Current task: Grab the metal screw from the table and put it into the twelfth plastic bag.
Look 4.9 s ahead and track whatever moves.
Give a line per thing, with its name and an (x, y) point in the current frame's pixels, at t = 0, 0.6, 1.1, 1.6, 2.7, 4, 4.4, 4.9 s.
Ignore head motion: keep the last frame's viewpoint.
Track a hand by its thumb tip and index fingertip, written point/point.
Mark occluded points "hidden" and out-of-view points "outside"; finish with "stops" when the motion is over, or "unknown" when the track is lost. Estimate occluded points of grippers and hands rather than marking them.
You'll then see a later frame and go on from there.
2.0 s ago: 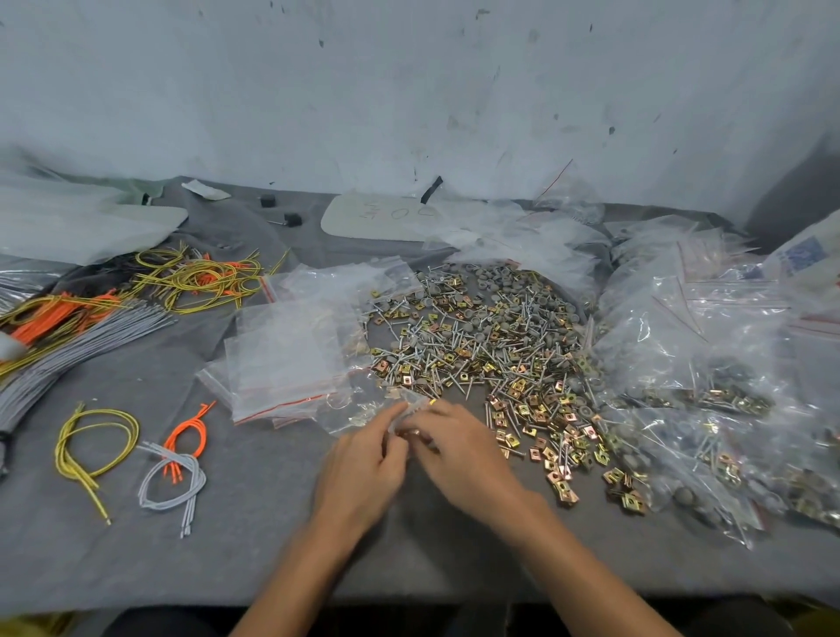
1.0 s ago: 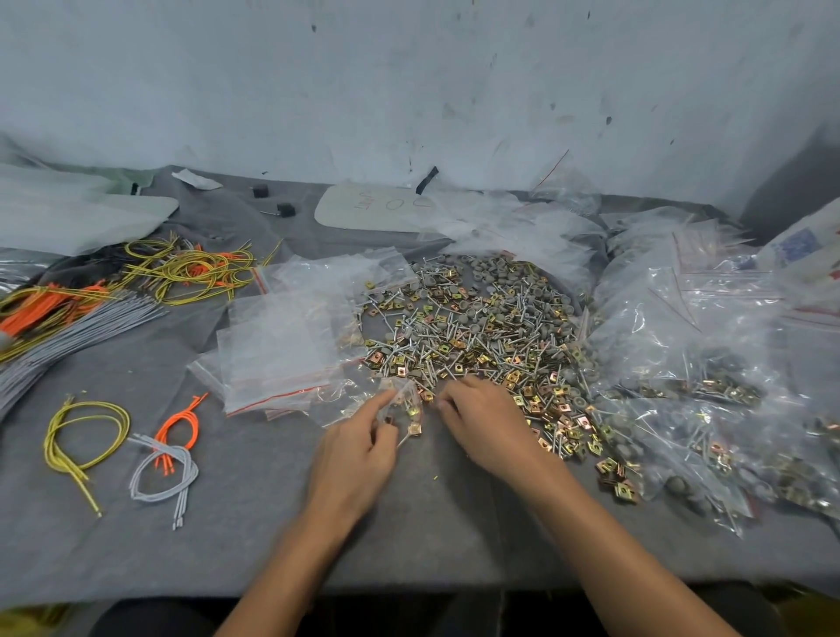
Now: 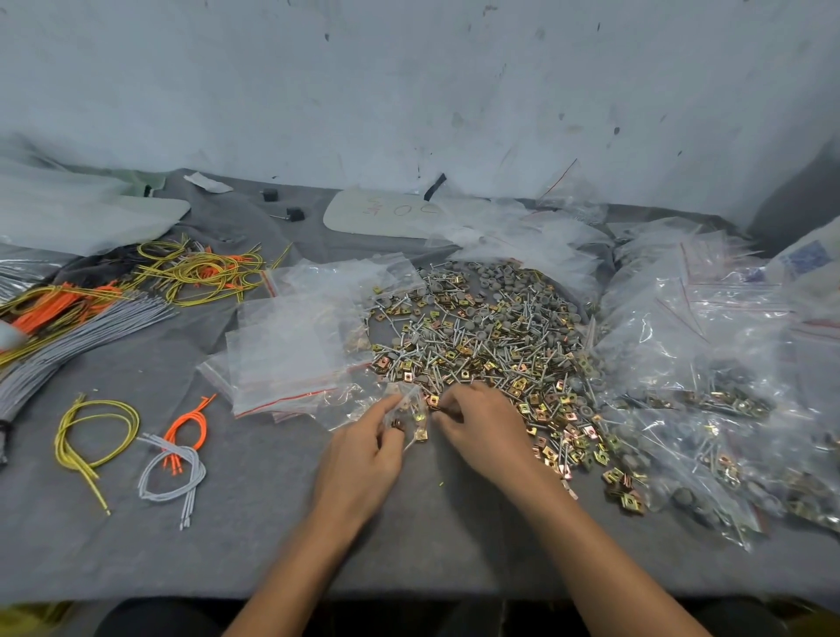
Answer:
right hand: (433, 410)/(438, 409) (426, 419)/(426, 422) (450, 391)/(449, 400) (460, 377)/(466, 386) (482, 411)/(508, 427) (409, 411)/(421, 402) (420, 425)/(411, 420) (492, 438)/(485, 433)

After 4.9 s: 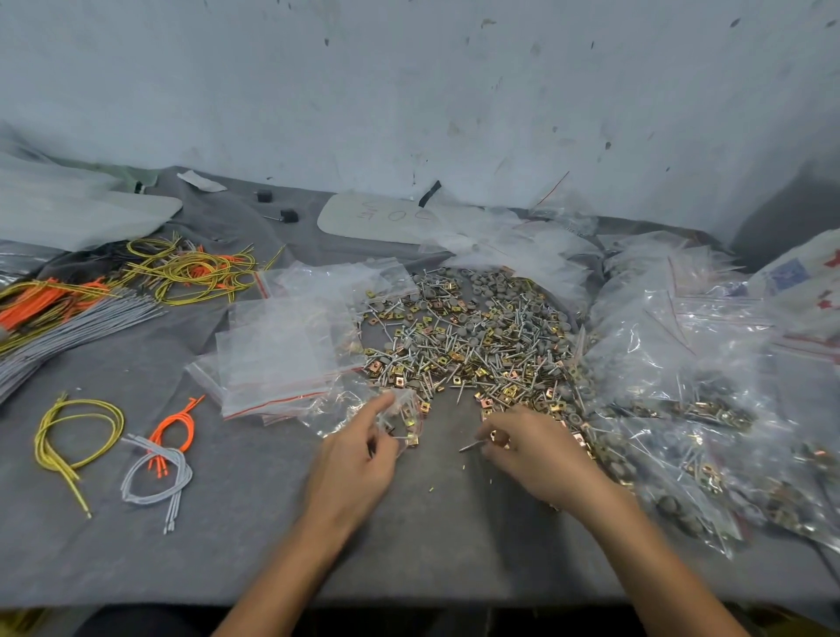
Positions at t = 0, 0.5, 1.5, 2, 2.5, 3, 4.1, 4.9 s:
right hand: (483, 445)/(475, 439) (426, 423)/(431, 430) (490, 397)/(492, 399) (413, 427)/(411, 431) (432, 406)/(418, 394) (459, 396)/(458, 394) (420, 429)/(393, 411) (469, 388)/(471, 387)

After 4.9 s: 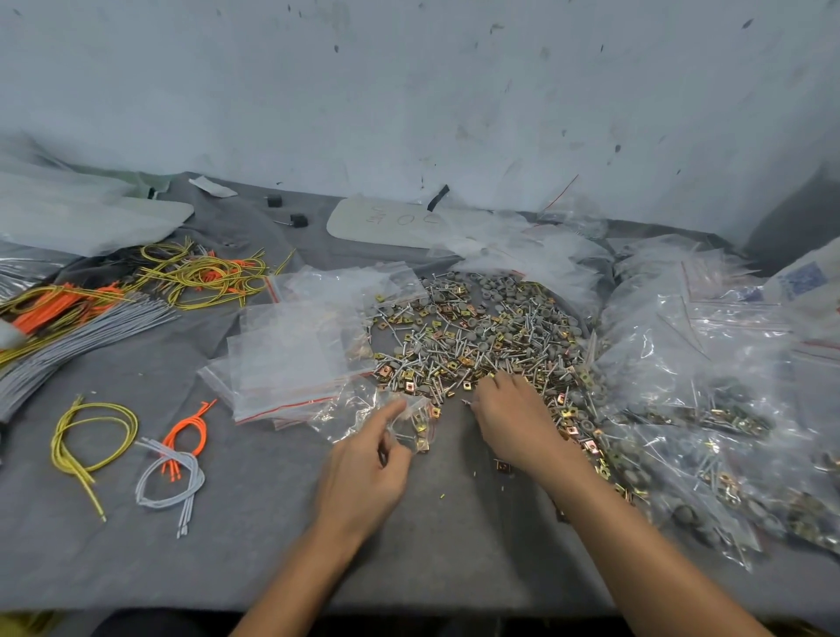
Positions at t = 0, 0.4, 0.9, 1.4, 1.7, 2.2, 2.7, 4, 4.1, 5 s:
right hand: (479, 393)/(482, 392) (426, 429)/(431, 433) (416, 425)/(421, 427) (432, 438)/(432, 438) (485, 424)/(481, 425) (402, 433)/(409, 425) (417, 427)/(424, 434) (456, 383)/(459, 387) (455, 366)/(455, 371) (433, 300)/(435, 302)

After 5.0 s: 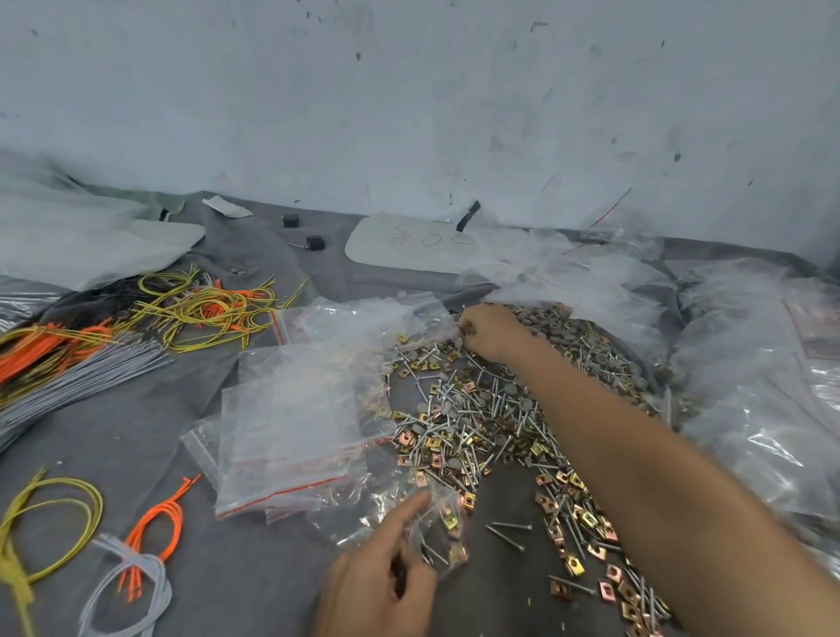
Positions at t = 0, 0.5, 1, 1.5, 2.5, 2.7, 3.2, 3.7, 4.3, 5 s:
clear zip bag with screws: (396, 515) (397, 519) (378, 515) (385, 517) (394, 517) (395, 518) (394, 520) (394, 518) (387, 516) (393, 519)
small gray fastener: hidden (492, 382) (412, 530) hidden hidden hidden hidden hidden hidden hidden
left hand: (417, 575)/(439, 492) (419, 563)/(438, 490) (414, 561)/(434, 489) (414, 555)/(427, 488) (406, 552)/(426, 488) (407, 554)/(425, 487) (407, 553)/(430, 488) (409, 555)/(429, 487) stops
right hand: (464, 340)/(466, 342) (489, 400)/(482, 387) (427, 541)/(428, 540) (414, 543)/(425, 529) (514, 374)/(502, 368) (514, 384)/(519, 373) (532, 367)/(523, 366) (511, 404)/(504, 407) (424, 537)/(414, 518) (505, 441)/(490, 430)

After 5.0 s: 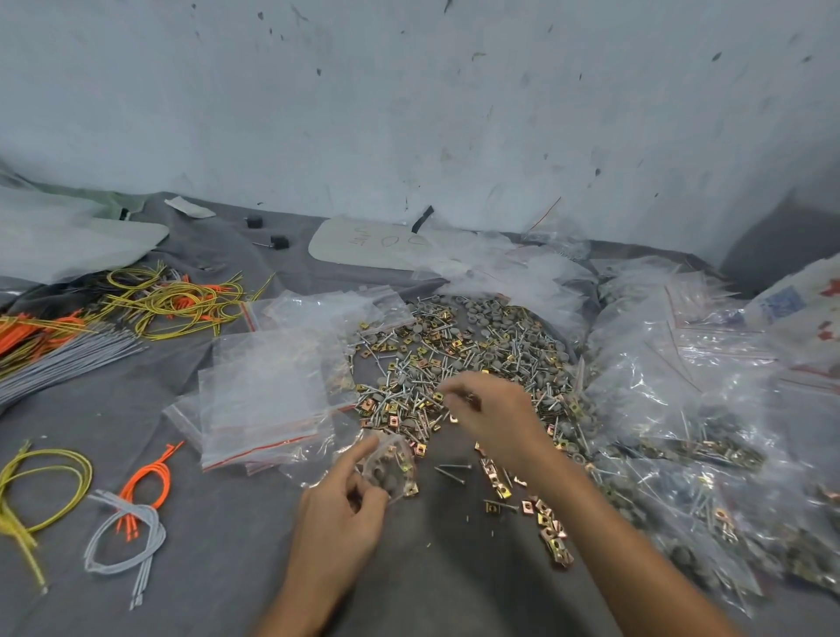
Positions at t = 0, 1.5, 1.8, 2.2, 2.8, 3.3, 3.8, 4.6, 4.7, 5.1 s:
clear zip bag with screws: (357, 461) (356, 458) (354, 461) (347, 460) (355, 461) (363, 459) (384, 507) (421, 596) (419, 594) (418, 550)
small gray fastener: hidden (469, 364) (451, 384) hidden hidden hidden hidden hidden hidden hidden
left hand: (374, 490)/(386, 439) (373, 484)/(382, 436) (373, 483)/(382, 438) (377, 482)/(381, 434) (380, 495)/(383, 431) (361, 479)/(355, 477) (370, 449)/(367, 438) (430, 517)/(428, 507) (421, 510)/(420, 500) (380, 476)/(388, 473)
right hand: (448, 396)/(436, 389) (484, 365)/(476, 366) (453, 392)/(450, 386) (380, 468)/(377, 464) (393, 462)/(383, 430) (402, 440)/(382, 431) (466, 411)/(449, 393) (433, 503)/(441, 504) (452, 506)/(462, 511) (509, 503)/(512, 514)

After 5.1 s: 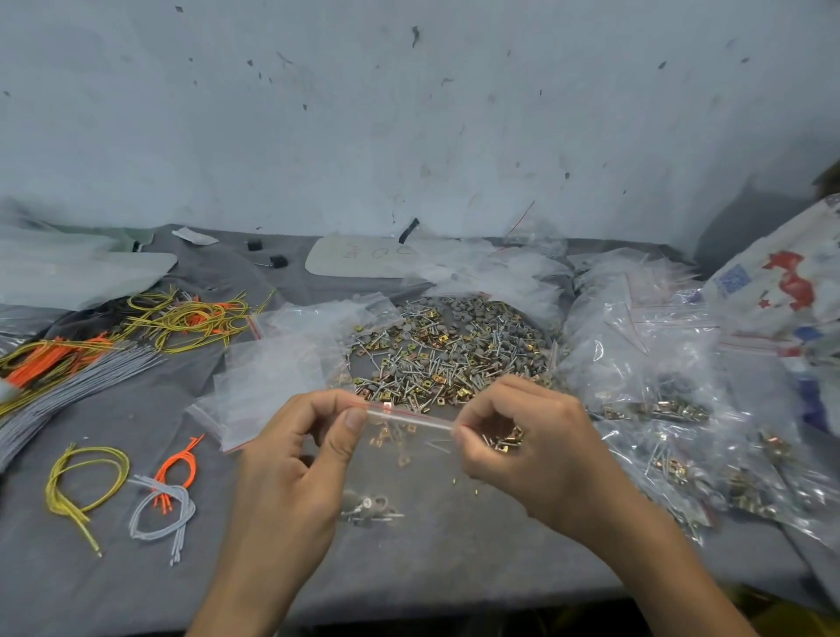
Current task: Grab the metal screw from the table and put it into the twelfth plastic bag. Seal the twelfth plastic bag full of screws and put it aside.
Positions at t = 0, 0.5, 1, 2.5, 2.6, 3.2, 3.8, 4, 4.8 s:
clear zip bag with screws: (391, 466) (430, 445) (640, 391) hidden hidden hidden hidden hidden hidden
empty clear zip bag with red strip: (269, 398) (269, 398) (269, 398) (359, 458) (376, 458) (345, 435) (325, 439) stops
left hand: (359, 412)/(366, 413) (395, 387)/(390, 391) (348, 437)/(363, 423) (375, 443)/(378, 426) (394, 449)/(391, 435) (374, 468)/(379, 436) (360, 469)/(373, 444) (362, 469)/(373, 440) (370, 459)/(380, 425)
right hand: (460, 432)/(463, 440) (443, 478)/(478, 454) (640, 396)/(637, 403) (406, 457)/(401, 450) (388, 445)/(393, 436) (408, 470)/(381, 469) (365, 495)/(348, 463) (367, 496)/(347, 475) (446, 440)/(452, 437)

